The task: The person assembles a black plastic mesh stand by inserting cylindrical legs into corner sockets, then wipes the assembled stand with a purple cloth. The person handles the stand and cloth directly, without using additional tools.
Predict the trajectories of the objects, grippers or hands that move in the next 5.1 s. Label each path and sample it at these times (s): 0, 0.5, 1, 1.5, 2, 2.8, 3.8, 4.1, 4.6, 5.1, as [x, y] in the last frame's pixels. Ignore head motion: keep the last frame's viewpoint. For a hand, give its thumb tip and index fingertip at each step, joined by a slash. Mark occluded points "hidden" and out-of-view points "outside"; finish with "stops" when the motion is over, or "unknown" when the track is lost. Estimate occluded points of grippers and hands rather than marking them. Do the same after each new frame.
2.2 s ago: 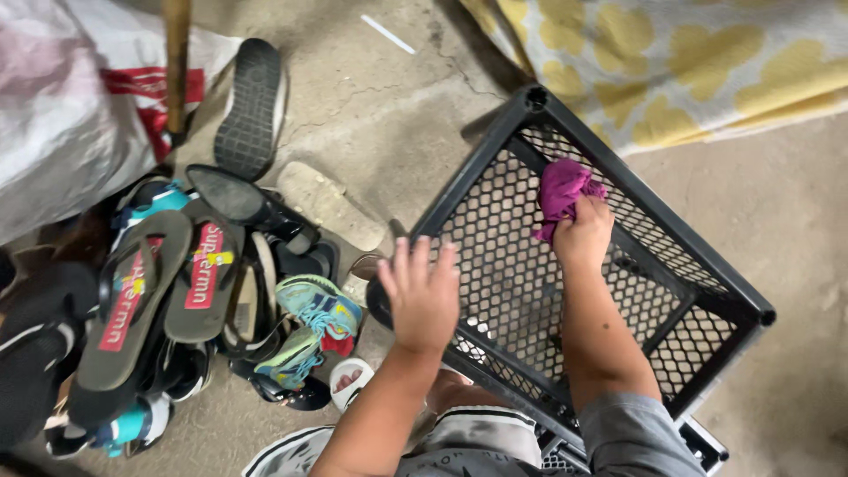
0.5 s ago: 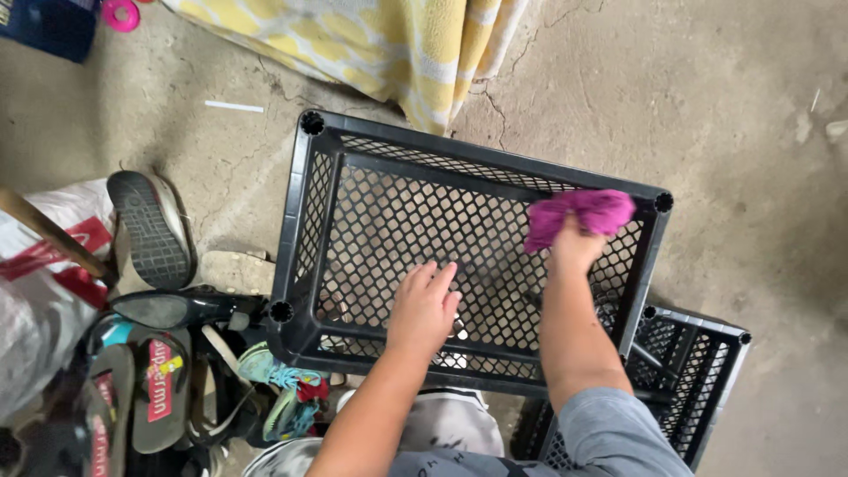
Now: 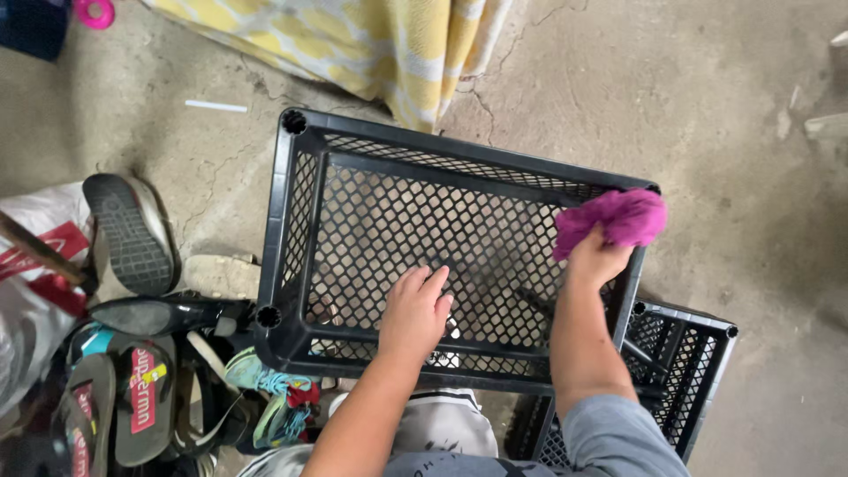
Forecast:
purple cloth: [611, 220] [578, 231] [585, 215] [569, 240] [550, 282] [549, 350] [343, 316] [309, 305] [296, 270] [308, 268]
left hand: [449, 297]/[444, 267] [452, 297]/[447, 268] [459, 305]/[456, 275] [457, 313]/[454, 281] [455, 337]/[455, 306] [391, 379]/[401, 358] [290, 349]/[285, 335] [277, 342]/[244, 322] [291, 345]/[281, 327] [296, 343]/[291, 330]
right hand: [599, 222]/[617, 215] [579, 230]/[590, 229] [579, 232]/[578, 220] [573, 258]/[571, 251] [555, 306]/[552, 295] [544, 362]/[546, 360] [352, 342]/[342, 333] [307, 339]/[303, 332] [316, 284]/[291, 271] [316, 313]/[291, 294]

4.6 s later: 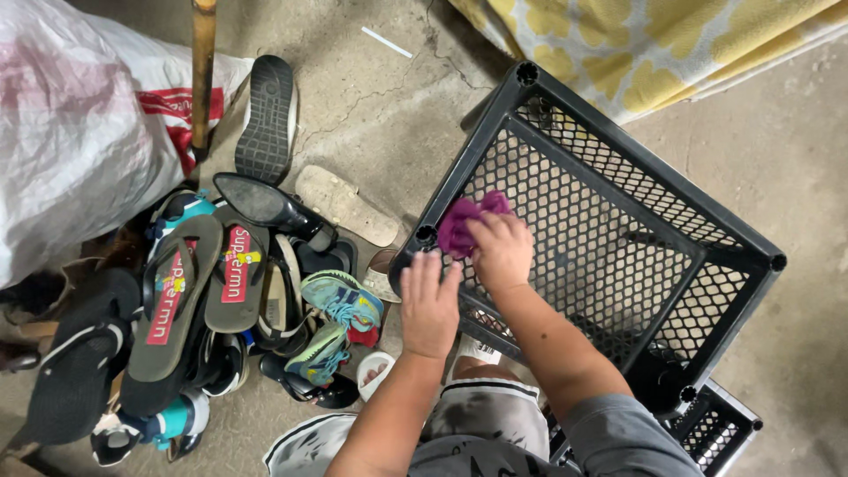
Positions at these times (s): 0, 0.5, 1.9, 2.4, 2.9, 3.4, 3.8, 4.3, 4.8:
purple cloth: [470, 223] [476, 226] [494, 242] [485, 216] [481, 230] [481, 236] [478, 233] [526, 246] [499, 188]
left hand: [451, 283]/[453, 263] [450, 284]/[451, 270] [453, 280]/[454, 268] [463, 283]/[464, 269] [487, 273]/[478, 242] [472, 267]/[482, 241] [468, 265]/[476, 243] [518, 281]/[527, 259] [495, 223]/[494, 192]
right hand: [479, 243]/[469, 222] [459, 268]/[451, 241] [502, 275]/[485, 259] [490, 242]/[483, 218] [489, 264]/[486, 240] [516, 308]/[522, 288] [517, 307]/[523, 290] [538, 284]/[539, 268] [569, 274]/[573, 256]

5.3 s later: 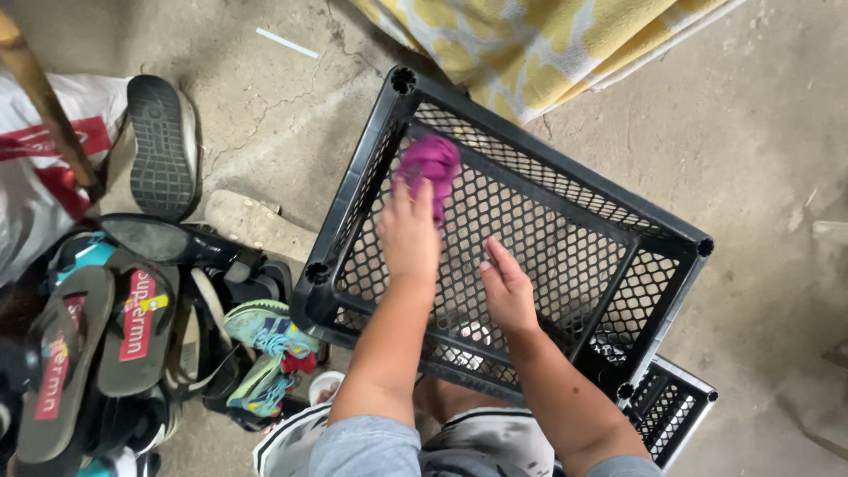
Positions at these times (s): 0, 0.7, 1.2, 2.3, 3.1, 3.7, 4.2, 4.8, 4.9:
purple cloth: [428, 168] [461, 173] [459, 208] [428, 143] [401, 154] [451, 152] [565, 218] [597, 231] [598, 231]
left hand: [431, 226]/[424, 182] [465, 208]/[468, 195] [459, 269]/[451, 223] [402, 290]/[402, 277] [404, 292]/[404, 289] [398, 288]/[395, 281] [408, 301]/[407, 287] [470, 322]/[474, 296] [469, 327]/[470, 302]
right hand: [483, 265]/[488, 241] [482, 274]/[489, 249] [460, 227]/[474, 194] [438, 179]/[430, 146] [408, 169]/[393, 165] [463, 169]/[457, 154] [570, 237]/[571, 221] [604, 248]/[604, 235] [605, 245]/[606, 235]

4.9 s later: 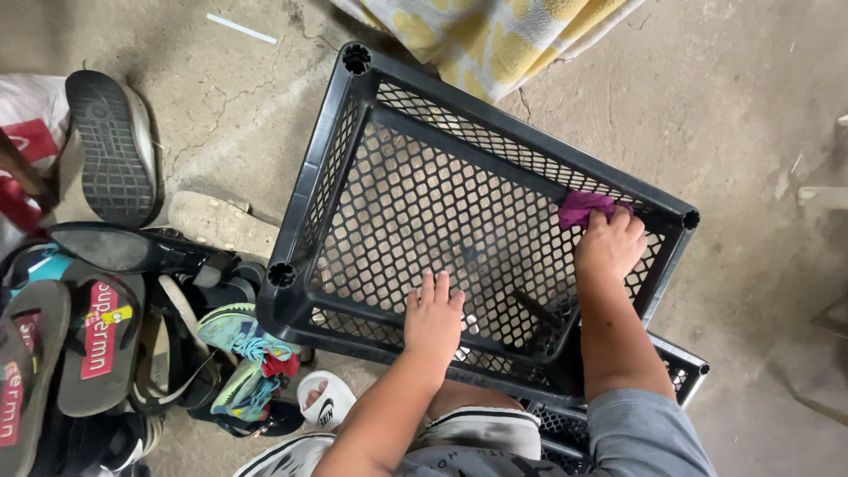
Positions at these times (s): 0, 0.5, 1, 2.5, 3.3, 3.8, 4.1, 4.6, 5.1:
purple cloth: [588, 209] [595, 234] [567, 285] [367, 270] [358, 285] [499, 300] [510, 327] [522, 315] [531, 300]
left hand: [457, 319]/[458, 293] [471, 316]/[471, 291] [473, 340]/[480, 312] [343, 310]/[349, 287] [317, 321]/[321, 301] [367, 329]/[375, 312] [400, 336]/[412, 322] [415, 348]/[425, 334] [410, 336]/[416, 316]
right hand: [596, 223]/[596, 214] [599, 245]/[601, 232] [549, 299]/[576, 283] [377, 297]/[382, 275] [345, 305]/[335, 293] [498, 309]/[505, 299] [539, 335]/[543, 323] [542, 318]/[542, 317] [550, 290]/[556, 277]

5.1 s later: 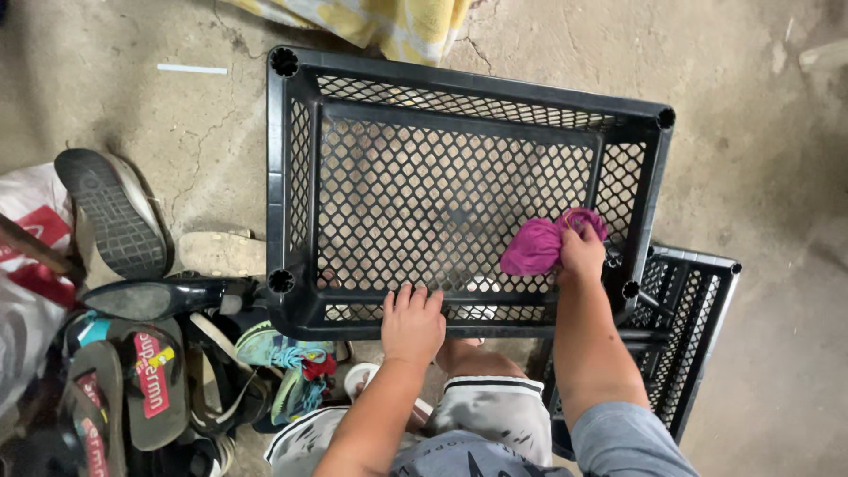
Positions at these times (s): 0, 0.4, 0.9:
purple cloth: [549, 242] [567, 193] [555, 165]
right hand: [565, 228]/[568, 213] [579, 170]/[592, 151] [568, 146]/[591, 124]

